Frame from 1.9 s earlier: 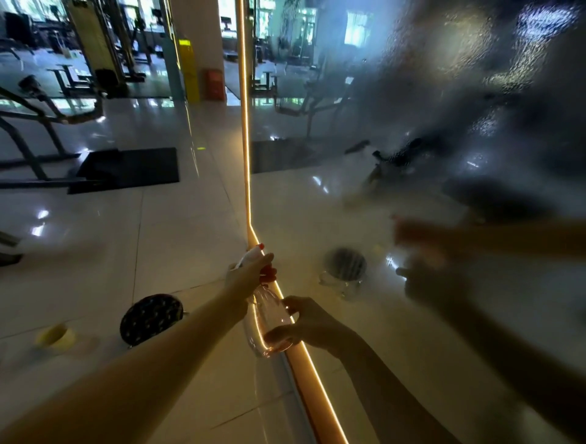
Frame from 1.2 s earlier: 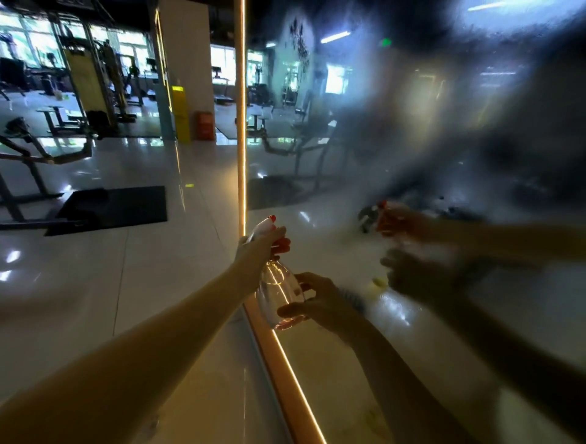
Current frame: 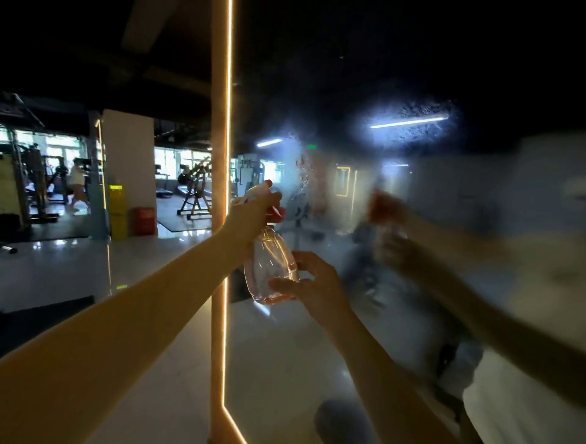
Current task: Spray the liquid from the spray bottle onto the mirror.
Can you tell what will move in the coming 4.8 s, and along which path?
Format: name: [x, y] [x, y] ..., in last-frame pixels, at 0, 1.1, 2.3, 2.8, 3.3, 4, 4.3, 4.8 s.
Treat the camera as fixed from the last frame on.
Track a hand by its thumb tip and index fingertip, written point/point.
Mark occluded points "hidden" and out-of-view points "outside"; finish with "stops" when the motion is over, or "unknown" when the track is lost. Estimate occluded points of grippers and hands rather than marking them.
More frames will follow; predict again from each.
clear spray bottle with red and white trigger: [270, 255] [201, 283] [175, 308] [174, 364] [176, 437] outside outside outside
left hand: [278, 198]/[282, 199] [213, 232]/[215, 236] [189, 259]/[194, 271] [195, 313]/[199, 314] [201, 375]/[203, 373] [199, 443]/outside outside outside
right hand: [266, 282]/[282, 256] [195, 293]/[214, 278] [163, 321]/[182, 307] [161, 381]/[185, 362] outside/[187, 435] outside outside outside

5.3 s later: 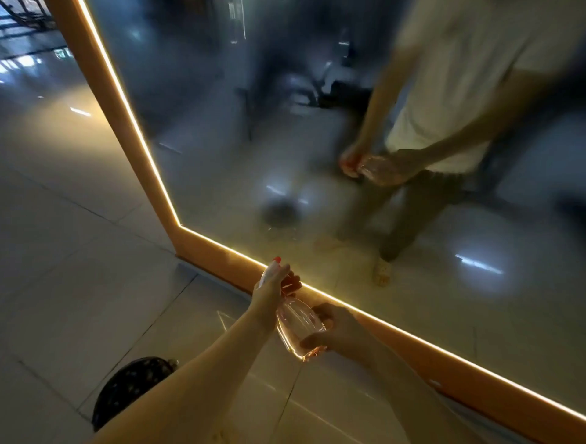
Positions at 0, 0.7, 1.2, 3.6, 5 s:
clear spray bottle with red and white trigger: [297, 318] [363, 338] [382, 348] outside outside
left hand: [290, 266]/[284, 263] [358, 285]/[349, 279] [384, 289]/[378, 290] outside/[547, 404] outside/[547, 419]
right hand: [300, 348]/[303, 313] [375, 373]/[370, 337] [391, 385]/[390, 352] outside outside

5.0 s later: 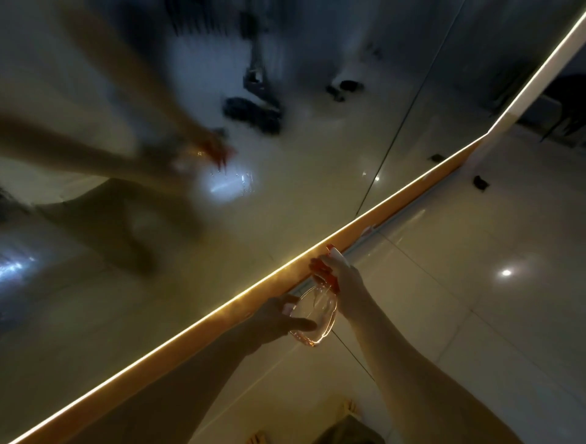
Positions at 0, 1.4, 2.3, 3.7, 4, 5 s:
clear spray bottle with red and white trigger: [317, 305] [398, 251] [439, 231] [454, 188] [465, 184] [502, 170]
left hand: [317, 324]/[302, 297] [398, 250]/[383, 255] [441, 228]/[425, 236] [455, 184]/[440, 193] [461, 183]/[451, 189] [500, 170]/[489, 174]
right hand: [321, 254]/[317, 261] [396, 211]/[388, 218] [430, 198]/[428, 202] [453, 162]/[452, 168] [469, 157]/[461, 165] [497, 149]/[497, 153]

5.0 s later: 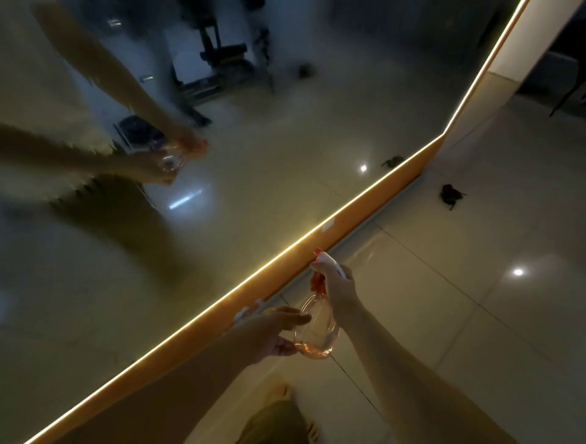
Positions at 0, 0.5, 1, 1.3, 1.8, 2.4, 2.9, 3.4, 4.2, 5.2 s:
clear spray bottle with red and white trigger: [318, 315] [355, 272] [368, 235] [380, 223] [401, 208] [449, 190] [472, 183] [479, 163] [492, 134] [521, 121]
left hand: [309, 318]/[304, 314] [349, 275]/[342, 278] [361, 233]/[354, 240] [375, 222]/[367, 228] [399, 206]/[386, 216] [450, 187]/[435, 199] [472, 180]/[456, 191] [478, 159]/[466, 170] [494, 125]/[480, 139] [528, 114]/[512, 127]
right hand: [314, 265]/[313, 275] [352, 229]/[351, 236] [371, 191]/[365, 200] [380, 184]/[381, 191] [399, 166]/[395, 175] [445, 152]/[439, 161] [474, 143]/[461, 155] [477, 128]/[467, 142] [491, 107]/[484, 116] [514, 92]/[504, 101]

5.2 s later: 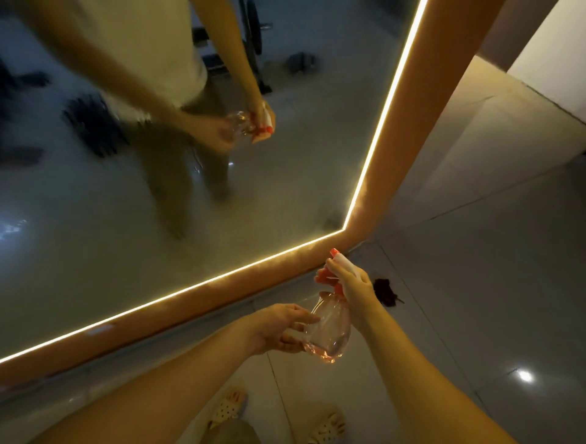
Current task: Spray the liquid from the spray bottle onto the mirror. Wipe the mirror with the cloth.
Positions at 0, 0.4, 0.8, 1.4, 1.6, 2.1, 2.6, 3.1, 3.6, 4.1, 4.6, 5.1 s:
clear spray bottle with red and white trigger: [330, 317] [329, 308] [372, 277] [457, 309] [449, 334] [415, 329] [407, 332] [434, 335] [434, 335] hidden hidden hidden
black cloth: [371, 303] [371, 303] [371, 303] [371, 303] [371, 303] [374, 304] [375, 317] [417, 326] [477, 289] [431, 223] outside hidden
left hand: [322, 320]/[316, 320] [323, 316]/[315, 313] [378, 289]/[364, 275] [460, 322]/[443, 305] [453, 346]/[436, 332] [376, 315]/[378, 301] [377, 316]/[375, 315] [425, 325]/[425, 318] [493, 283]/[487, 284] [455, 197]/[459, 199] outside unknown
right hand: [330, 259]/[324, 263] [311, 252]/[315, 257] [365, 232]/[367, 217] [451, 307]/[454, 295] [442, 334]/[446, 326] [411, 325]/[415, 325] [401, 333]/[414, 325] [463, 330]/[456, 330] [530, 286]/[519, 276] [509, 217]/[515, 223] outside unknown

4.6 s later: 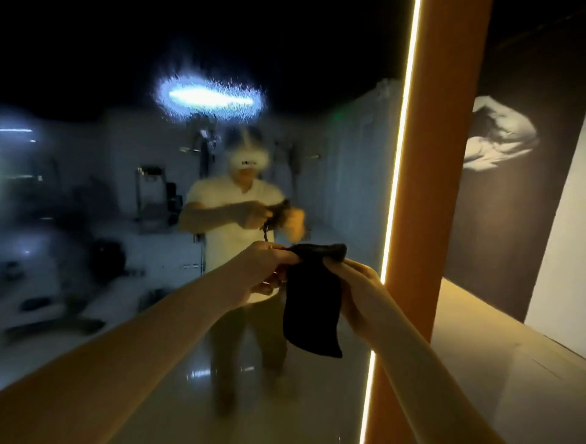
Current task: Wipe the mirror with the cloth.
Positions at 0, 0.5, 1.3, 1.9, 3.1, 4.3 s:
black cloth: [313, 298] [356, 140] [320, 75] [261, 61] [336, 142] [355, 204]
left hand: [299, 260]/[297, 265] [266, 141]/[258, 139] [237, 99]/[218, 62] [239, 101]/[217, 60] [254, 159]/[232, 125] [256, 205]/[231, 172]
right hand: [329, 258]/[312, 261] [367, 109]/[368, 110] [316, 77]/[320, 49] [249, 64]/[253, 14] [324, 146]/[337, 115] [346, 199]/[366, 180]

